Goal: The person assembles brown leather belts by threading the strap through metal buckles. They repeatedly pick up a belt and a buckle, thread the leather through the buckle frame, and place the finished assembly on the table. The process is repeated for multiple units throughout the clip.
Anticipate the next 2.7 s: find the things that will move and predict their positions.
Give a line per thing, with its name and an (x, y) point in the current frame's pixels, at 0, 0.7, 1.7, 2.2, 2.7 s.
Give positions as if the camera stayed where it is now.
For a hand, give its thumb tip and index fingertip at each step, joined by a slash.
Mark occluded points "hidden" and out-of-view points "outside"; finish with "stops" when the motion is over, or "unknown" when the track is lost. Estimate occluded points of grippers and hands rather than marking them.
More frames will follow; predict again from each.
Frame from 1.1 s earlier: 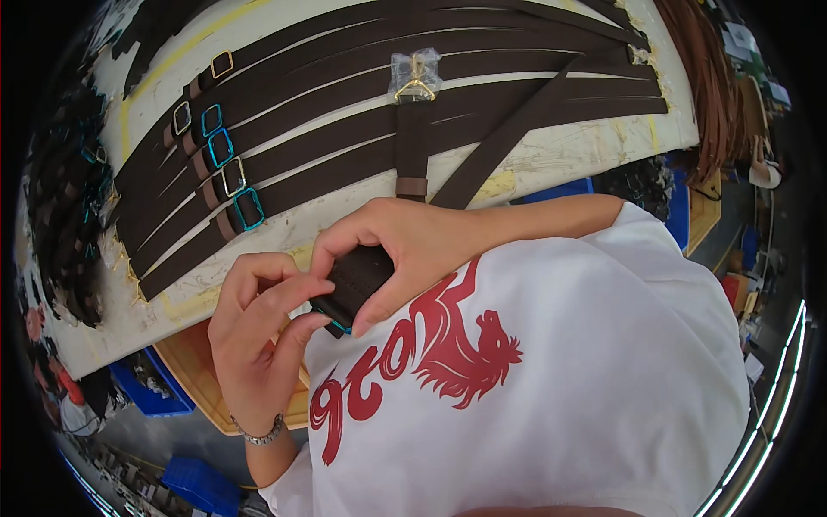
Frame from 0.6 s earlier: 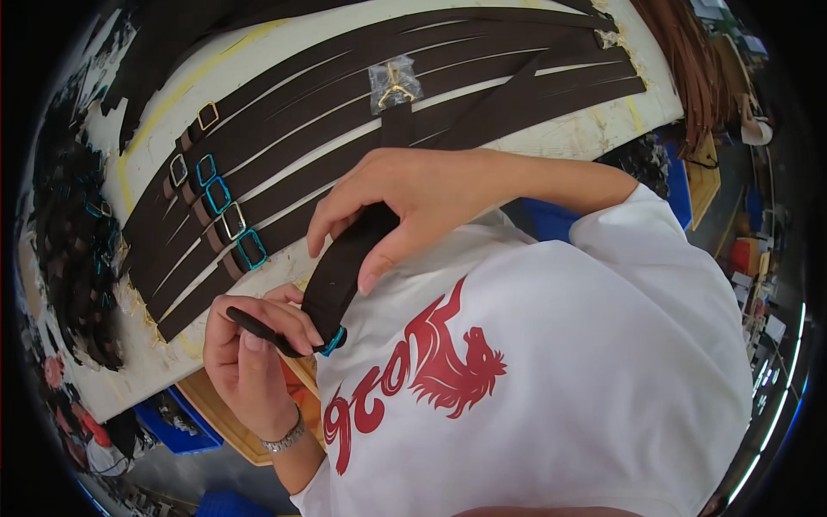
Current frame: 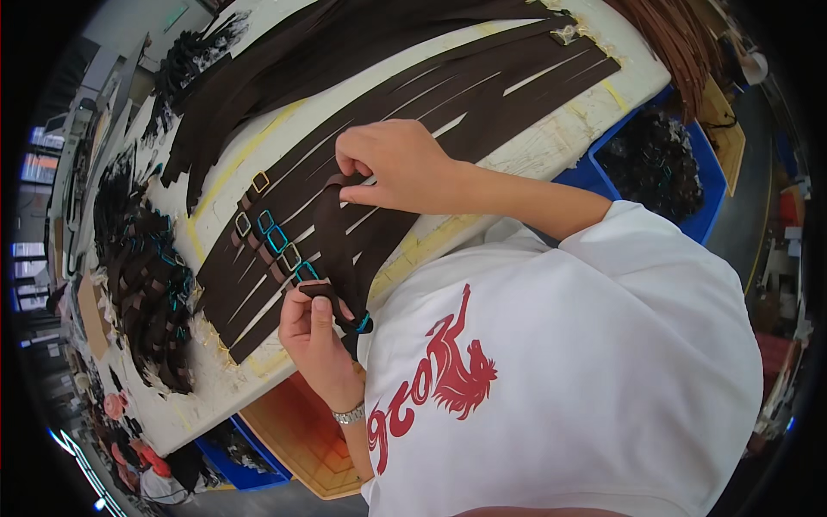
dark brown strap with teal buckle and wrapped gold clasp: (333, 246) (358, 244) (345, 238) stops
left hand: (319, 293)/(326, 290) (324, 251)/(327, 246) (345, 259)/(351, 257) (337, 233)/(330, 216) (341, 244)/(335, 244)
right hand: (359, 199)/(338, 177) (325, 214)/(304, 219) (320, 231)/(329, 232) (310, 202)/(325, 243) (311, 206)/(317, 244)

